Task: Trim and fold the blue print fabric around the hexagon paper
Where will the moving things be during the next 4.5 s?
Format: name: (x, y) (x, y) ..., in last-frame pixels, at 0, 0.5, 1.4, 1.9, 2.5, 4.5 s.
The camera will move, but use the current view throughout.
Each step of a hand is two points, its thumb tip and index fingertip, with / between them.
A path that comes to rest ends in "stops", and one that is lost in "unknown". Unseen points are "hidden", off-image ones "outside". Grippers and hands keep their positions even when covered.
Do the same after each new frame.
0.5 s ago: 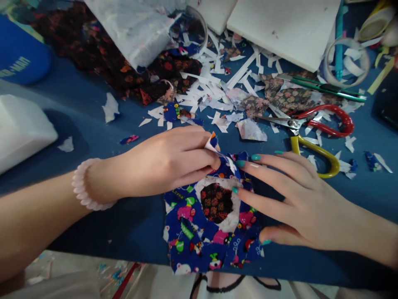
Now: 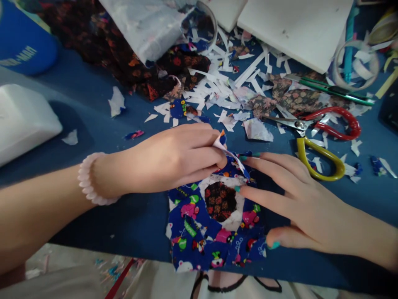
blue print fabric piece with hexagon: (217, 213) (217, 212) (215, 211) (215, 213) (217, 219) (219, 224)
left hand: (220, 166)/(218, 166) (220, 166)/(218, 168) (221, 168)/(220, 166) (222, 165)/(218, 170) (223, 169)/(221, 165) (221, 180)/(240, 166)
right hand: (262, 237)/(240, 192) (268, 240)/(245, 200) (276, 291)/(239, 228) (269, 257)/(249, 220) (270, 204)/(242, 201) unknown

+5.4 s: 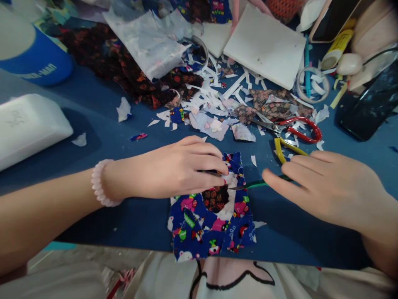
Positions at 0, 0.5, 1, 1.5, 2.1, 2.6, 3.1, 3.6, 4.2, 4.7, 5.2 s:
green craft knife: (264, 182) (265, 189) (267, 192) (272, 194) (276, 194) (273, 195) (268, 192) (272, 196) (278, 200) (320, 125) (317, 118)
left hand: (214, 185)/(225, 190) (214, 187)/(221, 202) (213, 189)/(219, 198) (215, 187)/(221, 202) (214, 186)/(220, 201) (212, 186)/(217, 195) (212, 188)/(217, 195) (213, 190)/(220, 197) (216, 192)/(219, 198) (215, 166)/(230, 166) (198, 119)/(210, 107)
right hand: (285, 175)/(267, 176) (300, 196)/(264, 183) (306, 206)/(267, 189) (312, 210)/(272, 189) (311, 208)/(274, 190) (306, 201)/(271, 188) (303, 197)/(266, 185) (317, 213)/(267, 189) (323, 220)/(276, 194) (324, 137)/(313, 118) (317, 122)/(312, 110)

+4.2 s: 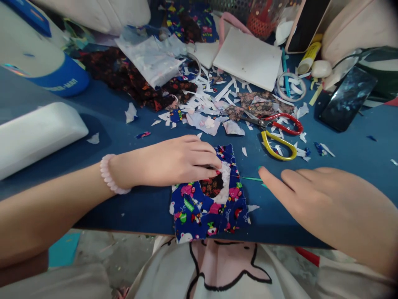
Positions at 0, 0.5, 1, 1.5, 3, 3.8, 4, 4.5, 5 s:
green craft knife: (264, 180) (292, 115) (294, 112) (300, 119) stops
white-backed blue fabric scrap: (204, 123) (204, 123) (204, 123) (211, 132) hidden (167, 85) stops
left hand: (210, 175)/(215, 183) (208, 152)/(221, 153) (193, 117)/(203, 107) (206, 137)/(219, 127) (194, 131)/(197, 128) (221, 202)/(216, 201) (219, 203)/(216, 202) (223, 199)/(215, 201) (196, 126)/(206, 122)
right hand: (302, 192)/(264, 177) (297, 125)/(289, 111) (294, 115)/(291, 106) (245, 149)/(235, 134) (247, 192)/(239, 194) (246, 192)/(237, 193) (245, 192)/(236, 192) (243, 192)/(235, 190) (244, 189)/(241, 192)

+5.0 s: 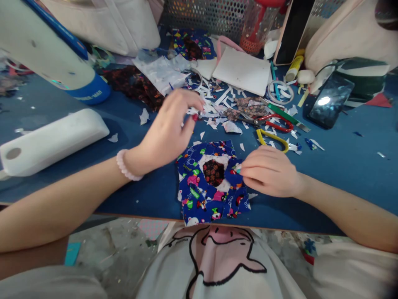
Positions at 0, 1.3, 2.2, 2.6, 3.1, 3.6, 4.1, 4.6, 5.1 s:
left hand: (200, 122)/(208, 119) (229, 188)/(238, 176) (222, 182)/(218, 188) (222, 187)/(214, 196) (219, 183)/(210, 188) (215, 198)/(215, 198) (219, 195)/(212, 198) (222, 197)/(229, 196) (218, 192)/(221, 196)
right hand: (242, 175)/(240, 178) (243, 192)/(234, 194) (254, 179)/(226, 169) (233, 180)/(227, 176) (231, 179)/(226, 183) (231, 179)/(224, 182) (231, 169)/(227, 172) (232, 166)/(226, 168) (235, 173)/(233, 174)

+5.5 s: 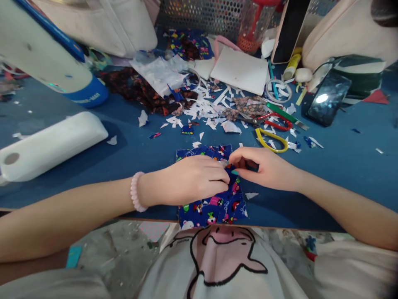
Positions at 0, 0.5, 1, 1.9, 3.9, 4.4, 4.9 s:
red and yellow handled scissors: (262, 125) (262, 125) (262, 125) (275, 132) (256, 179) (254, 179) (251, 178)
left hand: (224, 188)/(224, 192) (224, 188)/(222, 189) (221, 189)/(229, 188) (226, 171)/(230, 171) (231, 167)/(230, 174) stops
right hand: (236, 171)/(231, 168) (240, 164)/(233, 162) (288, 121)/(285, 113) (285, 144)/(285, 131) (261, 191)/(264, 182) (261, 190)/(263, 183) (261, 186)/(261, 181)

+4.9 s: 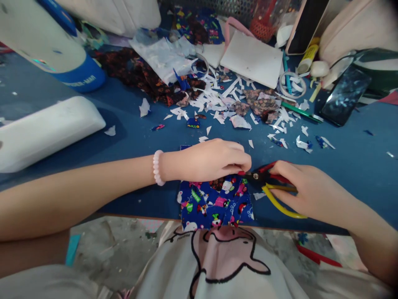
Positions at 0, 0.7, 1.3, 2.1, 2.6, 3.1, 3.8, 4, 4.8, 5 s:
blue print fabric piece with hexagon: (216, 189) (216, 190) (215, 187) (216, 190) (219, 181) (214, 173) (208, 175) (209, 171) (210, 185) (209, 189)
red and yellow handled scissors: (261, 178) (256, 177) (267, 171) (294, 188) (307, 187) (295, 147) (277, 134) (273, 134) (263, 147) (262, 147)
small blue fabric offcut: hidden hidden (243, 126) (215, 129) hidden hidden hidden hidden hidden hidden
left hand: (241, 169)/(240, 176) (244, 169)/(243, 176) (235, 127)/(238, 131) (236, 187)/(243, 179) (236, 174)/(237, 142) (233, 158)/(233, 144) (224, 166)/(217, 149) (220, 162)/(205, 147) (204, 165)/(196, 161) (204, 166)/(194, 163)
right hand: (271, 187)/(271, 181) (264, 185)/(264, 177) (274, 183)/(273, 172) (300, 200)/(301, 190) (313, 204)/(318, 196) (300, 168)/(313, 160) (279, 149)/(287, 142) (276, 151)/(283, 143) (272, 162)/(273, 151) (271, 164)/(272, 152)

